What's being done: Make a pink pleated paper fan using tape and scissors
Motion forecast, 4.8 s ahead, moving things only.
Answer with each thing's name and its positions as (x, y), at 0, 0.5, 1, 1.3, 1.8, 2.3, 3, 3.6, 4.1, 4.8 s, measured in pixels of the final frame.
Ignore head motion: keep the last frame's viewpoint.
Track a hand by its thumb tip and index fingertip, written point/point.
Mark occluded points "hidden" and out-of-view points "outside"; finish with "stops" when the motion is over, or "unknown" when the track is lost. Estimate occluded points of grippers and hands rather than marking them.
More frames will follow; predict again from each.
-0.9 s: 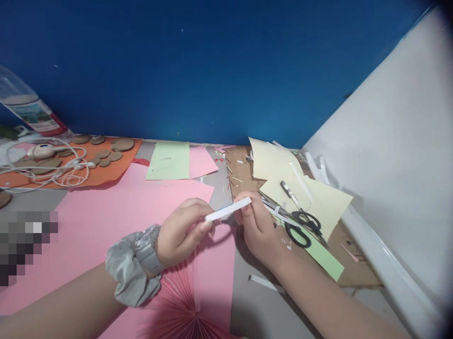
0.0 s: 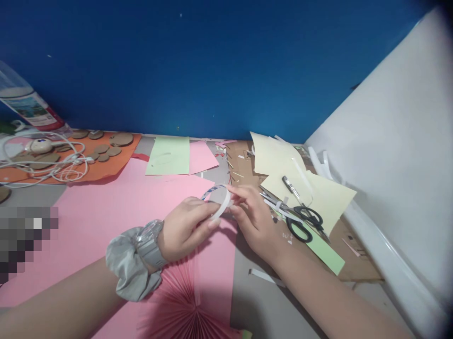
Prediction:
white double-sided tape roll: (216, 202) (212, 198) (211, 197) (210, 192) (211, 192) (204, 190) (223, 194) (229, 198) (226, 204) (228, 231)
left hand: (219, 222)/(229, 213) (216, 220)/(229, 206) (217, 219)/(228, 204) (217, 221)/(228, 202) (217, 220)/(230, 202) (187, 191)/(187, 208) (209, 205)/(214, 209) (221, 217)/(225, 215) (211, 197)/(218, 193) (201, 188)/(203, 196)
right hand: (232, 208)/(225, 187) (234, 209)/(225, 190) (245, 207)/(229, 188) (235, 213)/(238, 202) (238, 202)/(238, 214) (254, 190)/(244, 179) (243, 191)/(239, 181) (240, 197)/(230, 202) (246, 198)/(235, 214) (231, 256)/(224, 226)

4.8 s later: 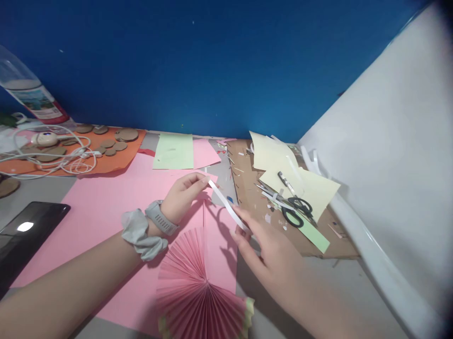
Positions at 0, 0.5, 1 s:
white double-sided tape roll: (235, 213) (267, 273) (242, 275)
long white strip of tape: hidden (224, 228) (209, 224)
left hand: (210, 177)/(211, 185) (212, 187)/(212, 195) (201, 181)/(204, 190)
right hand: (238, 233)/(232, 209) (254, 312)/(237, 272) (222, 292)/(208, 263)

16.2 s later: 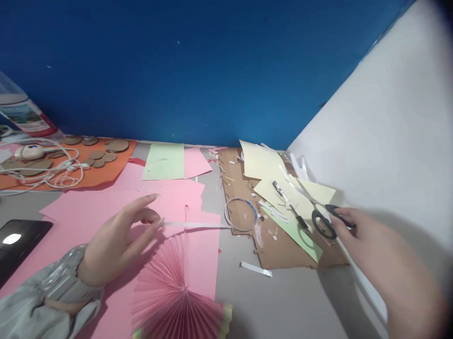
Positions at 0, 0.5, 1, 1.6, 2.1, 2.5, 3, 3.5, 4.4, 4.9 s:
black-handled scissors: (320, 212) (287, 240) (234, 283) (235, 251) (234, 254) (234, 256) (237, 255) (241, 253) (245, 255) (247, 255)
left hand: (152, 224)/(154, 194) (151, 226)/(150, 194) (155, 226)/(151, 192) (154, 224)/(148, 192) (155, 220)/(147, 189) (153, 219)/(146, 189) (156, 220)/(148, 188) (159, 225)/(153, 192) (164, 222)/(159, 193) (162, 221)/(159, 193)

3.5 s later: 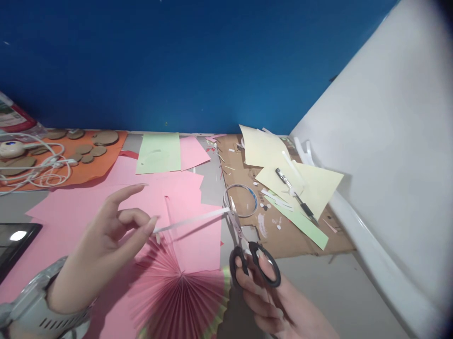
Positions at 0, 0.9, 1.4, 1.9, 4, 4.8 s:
black-handled scissors: (245, 249) (249, 251) (251, 251) (251, 257) (303, 197) (303, 197)
long white strip of tape: (191, 220) (195, 219) (194, 219) (194, 218) (101, 243) (176, 290)
left hand: (153, 223)/(145, 187) (159, 219)/(152, 188) (157, 218)/(152, 188) (155, 218)/(151, 188) (61, 211)/(31, 183) (119, 320)/(153, 237)
right hand: (257, 252)/(243, 269) (261, 255)/(258, 285) (261, 251)/(255, 284) (262, 257)/(250, 281) (224, 209)/(235, 210) (192, 283)/(189, 276)

